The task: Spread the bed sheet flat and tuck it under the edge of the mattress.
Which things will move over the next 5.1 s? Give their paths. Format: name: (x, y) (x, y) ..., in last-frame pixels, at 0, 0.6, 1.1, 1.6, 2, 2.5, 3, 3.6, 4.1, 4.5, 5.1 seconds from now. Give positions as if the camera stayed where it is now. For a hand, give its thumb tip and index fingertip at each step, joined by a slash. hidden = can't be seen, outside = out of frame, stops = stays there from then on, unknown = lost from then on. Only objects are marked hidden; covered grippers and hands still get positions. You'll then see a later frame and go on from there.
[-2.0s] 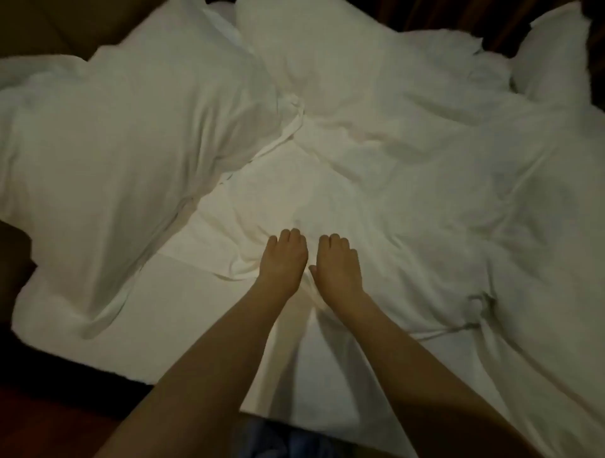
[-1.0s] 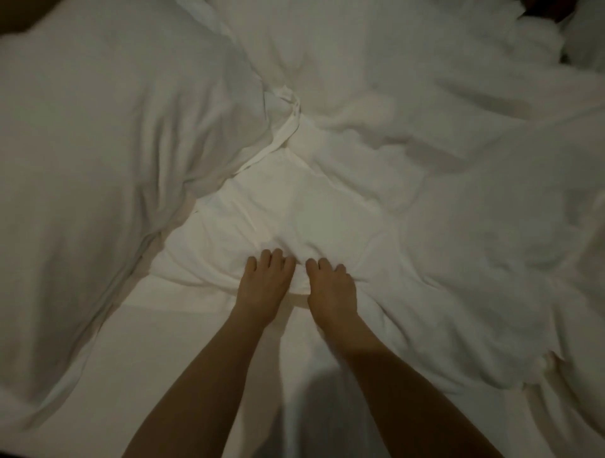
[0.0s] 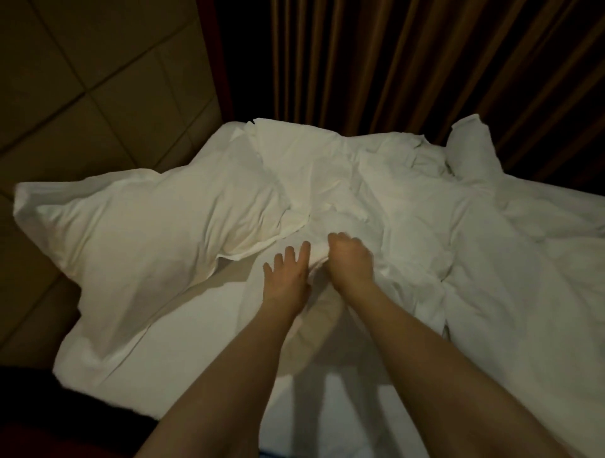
white duvet sheet: (425, 246) (494, 266) (447, 244) (406, 322) (328, 202) (171, 314) (203, 329) (208, 455) outside (330, 320) (330, 320)
left hand: (305, 279)/(302, 242) (326, 184)/(331, 160) (248, 194)/(247, 181) (186, 31)/(198, 18) outside outside outside outside outside outside outside
right hand: (331, 245)/(331, 238) (337, 198)/(346, 169) (317, 168)/(315, 165) (297, 26)/(299, 21) outside/(6, 25) outside (24, 346)/(32, 333) outside outside outside outside

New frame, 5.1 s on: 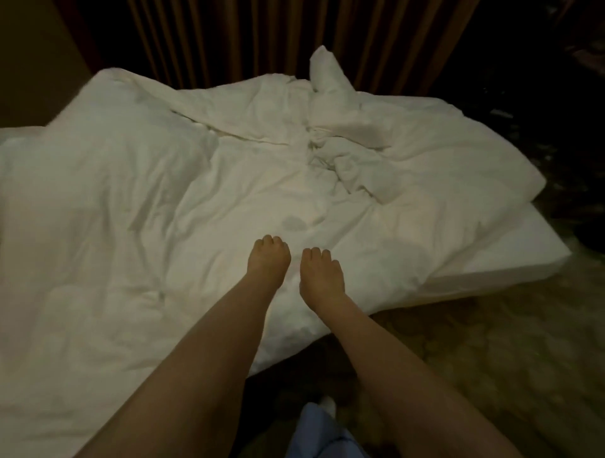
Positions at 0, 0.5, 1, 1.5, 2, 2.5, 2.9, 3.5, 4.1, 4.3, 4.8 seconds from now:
white duvet sheet: (255, 194) (255, 194) (303, 214) (310, 200) (309, 200) (296, 207) (266, 194) (266, 194) (266, 194) (266, 194) (445, 173)
left hand: (267, 262)/(273, 248) (323, 279)/(319, 257) (323, 301)/(314, 283) (331, 258)/(329, 262) (358, 291)/(352, 295) (350, 287)/(343, 281) (397, 256)/(397, 253) (531, 205)/(529, 203) (522, 212)/(517, 203) (518, 210)/(503, 196) (490, 214)/(491, 219)
right hand: (310, 273)/(306, 255) (338, 294)/(327, 269) (335, 304)/(332, 291) (342, 270)/(344, 270) (374, 289)/(370, 291) (371, 281)/(364, 277) (431, 270)/(421, 254) (548, 215)/(539, 206) (532, 201)/(522, 193) (524, 206)/(509, 194) (515, 219)/(500, 212)

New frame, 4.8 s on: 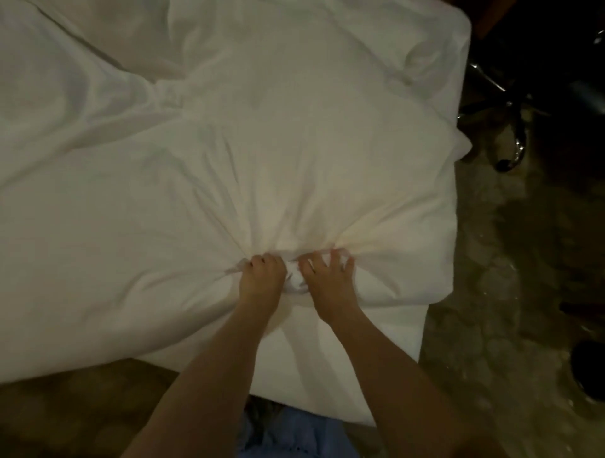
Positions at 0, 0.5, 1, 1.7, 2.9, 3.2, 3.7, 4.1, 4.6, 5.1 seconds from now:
white duvet sheet: (208, 151) (90, 98) hidden (121, 163) (121, 163) (121, 163) (121, 163) (276, 74) outside outside
left hand: (264, 278)/(265, 289) (267, 257)/(265, 249) outside outside (527, 173)/(503, 145) (446, 92)/(422, 74) (387, 83)/(358, 52) (375, 94)/(360, 84) (459, 22)/outside outside
right hand: (323, 311)/(313, 282) (316, 253)/(298, 239) outside outside (599, 133)/(556, 107) (483, 52)/(447, 38) (403, 64)/(368, 47) (389, 85)/(382, 80) outside outside

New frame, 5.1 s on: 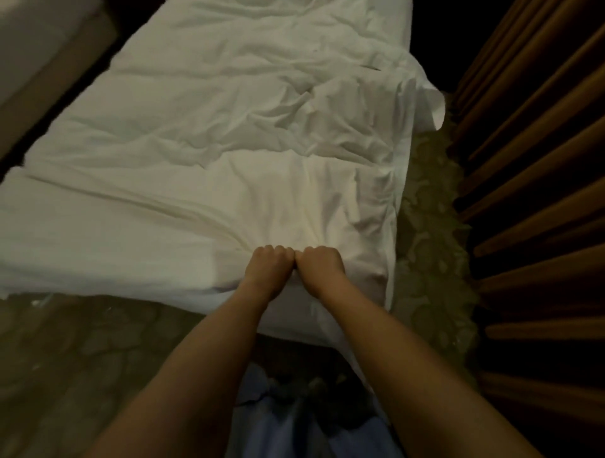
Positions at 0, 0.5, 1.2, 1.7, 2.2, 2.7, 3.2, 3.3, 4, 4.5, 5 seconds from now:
white duvet sheet: (246, 142) (229, 177) (314, 236) (292, 292) (251, 284) (243, 172) (243, 172) (243, 172) (243, 172) (243, 172) (271, 164)
left hand: (281, 258)/(283, 256) (258, 297)/(260, 288) (317, 310)/(307, 294) (354, 449)/(346, 434) (340, 434)/(336, 399) (345, 393)/(344, 342) (424, 283)/(416, 244) (437, 258)/(424, 222) (419, 180)/(401, 167) (374, 175)/(353, 170) (384, 167)/(373, 169)
right hand: (305, 257)/(298, 251) (293, 269)/(284, 263) (355, 306)/(341, 292) (380, 422)/(367, 402) (374, 448)/(361, 412) (407, 404)/(380, 347) (449, 287)/(428, 245) (453, 255)/(431, 217) (433, 172)/(407, 159) (392, 166)/(362, 160) (394, 161)/(383, 159)

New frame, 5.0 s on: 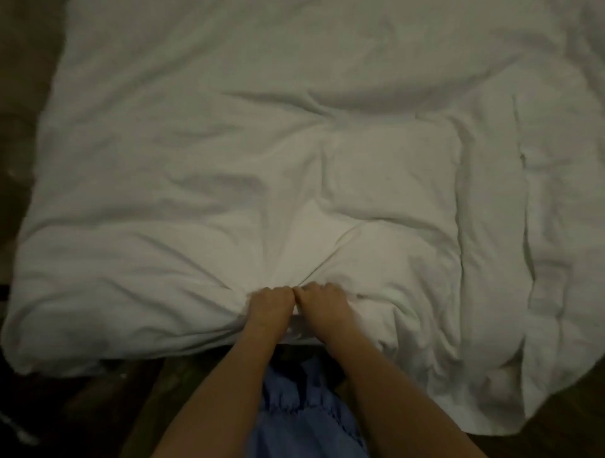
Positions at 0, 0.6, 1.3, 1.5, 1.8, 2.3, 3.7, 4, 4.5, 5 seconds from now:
white duvet sheet: (312, 161) (334, 138) (356, 169) (349, 169) (359, 163) (359, 163) (359, 163) (435, 174) (469, 168) (507, 143)
left hand: (285, 309)/(284, 291) (274, 375)/(276, 352) outside outside outside/(275, 456) outside/(469, 411) (523, 274)/(493, 242) outside/(566, 262) outside outside
right hand: (303, 327)/(305, 307) (313, 403)/(300, 363) outside outside outside outside/(508, 435) (547, 260)/(514, 237) (570, 255)/(548, 242) outside outside

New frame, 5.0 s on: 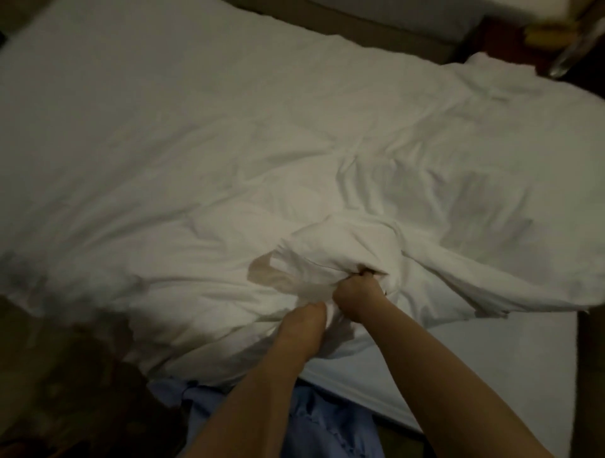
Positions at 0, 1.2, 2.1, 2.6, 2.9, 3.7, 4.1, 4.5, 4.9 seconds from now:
white duvet sheet: (265, 170) (258, 215) (280, 256) (313, 278) (311, 268) (317, 311) (307, 314) (321, 199) (321, 199)
left hand: (316, 318)/(318, 302) (380, 449)/(386, 425) outside outside outside outside outside outside outside/(598, 455)
right hand: (344, 304)/(341, 294) (451, 454)/(451, 422) outside outside outside outside outside outside outside

